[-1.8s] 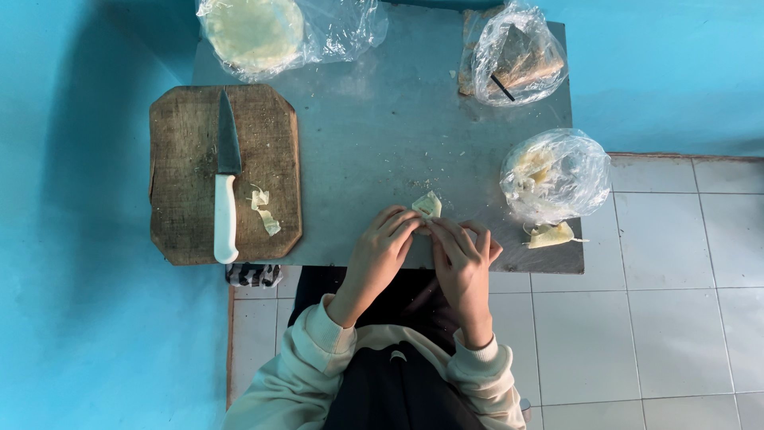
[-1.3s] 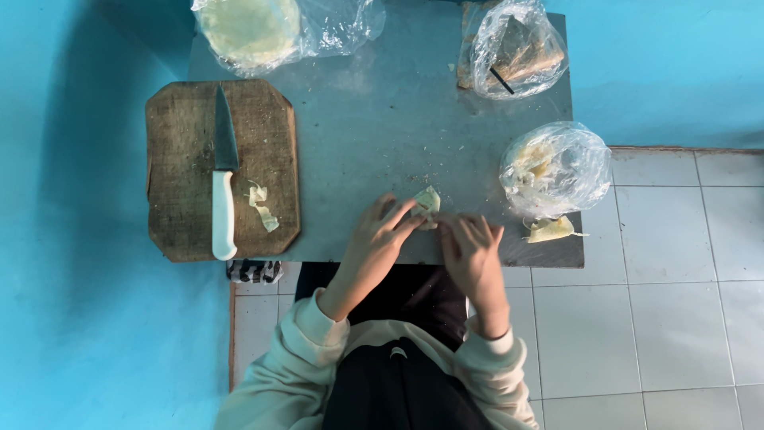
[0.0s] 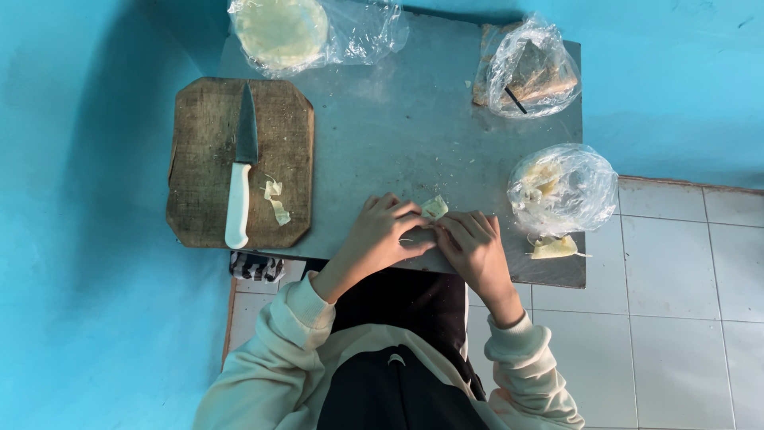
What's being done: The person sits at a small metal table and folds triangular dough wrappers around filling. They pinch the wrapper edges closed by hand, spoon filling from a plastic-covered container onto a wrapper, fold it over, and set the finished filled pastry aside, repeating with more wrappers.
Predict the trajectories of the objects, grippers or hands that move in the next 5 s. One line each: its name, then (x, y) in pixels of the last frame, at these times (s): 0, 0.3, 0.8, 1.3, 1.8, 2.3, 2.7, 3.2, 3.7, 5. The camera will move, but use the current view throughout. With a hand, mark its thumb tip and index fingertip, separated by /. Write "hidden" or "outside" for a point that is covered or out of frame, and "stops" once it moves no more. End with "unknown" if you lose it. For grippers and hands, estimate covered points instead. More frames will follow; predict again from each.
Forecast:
left hand: (426, 244)/(422, 225) (426, 227)/(426, 218) (427, 221)/(423, 217) (414, 228)/(420, 222) (416, 224)/(427, 213) (410, 228)/(422, 215) (416, 217)/(423, 213) (419, 220)/(424, 214) (421, 221)/(423, 211) (431, 217)/(424, 210)
right hand: (437, 233)/(441, 220) (438, 232)/(443, 218) (439, 224)/(449, 212) (441, 236)/(442, 225) (438, 228)/(440, 217) (440, 232)/(442, 220) (434, 227)/(440, 216) (443, 215)/(441, 204) (440, 223)/(441, 214) (448, 217)/(444, 208)

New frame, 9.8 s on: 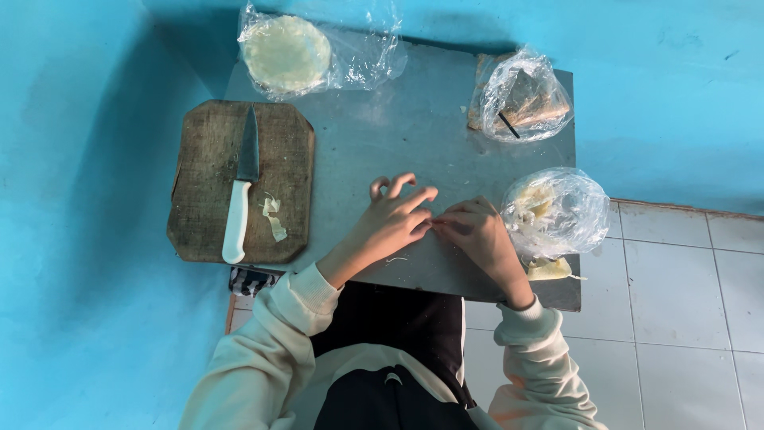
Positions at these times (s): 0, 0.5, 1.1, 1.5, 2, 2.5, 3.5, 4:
small folded dough wrapper: (432, 222) (432, 220) (431, 219) (430, 216) (433, 215) (432, 213) (437, 209) (476, 273)
left hand: (426, 229)/(423, 220) (424, 227)/(418, 221) (424, 225)/(420, 216) (425, 220)/(417, 211) (425, 221)/(421, 213) (425, 214)/(419, 210) (424, 217)/(423, 206) (432, 213)/(437, 196)
right hand: (440, 230)/(441, 217) (440, 228)/(440, 216) (441, 227)/(441, 215) (439, 224)/(438, 211) (441, 223)/(437, 210) (440, 220)/(440, 208) (438, 220)/(442, 191) (475, 281)/(474, 267)

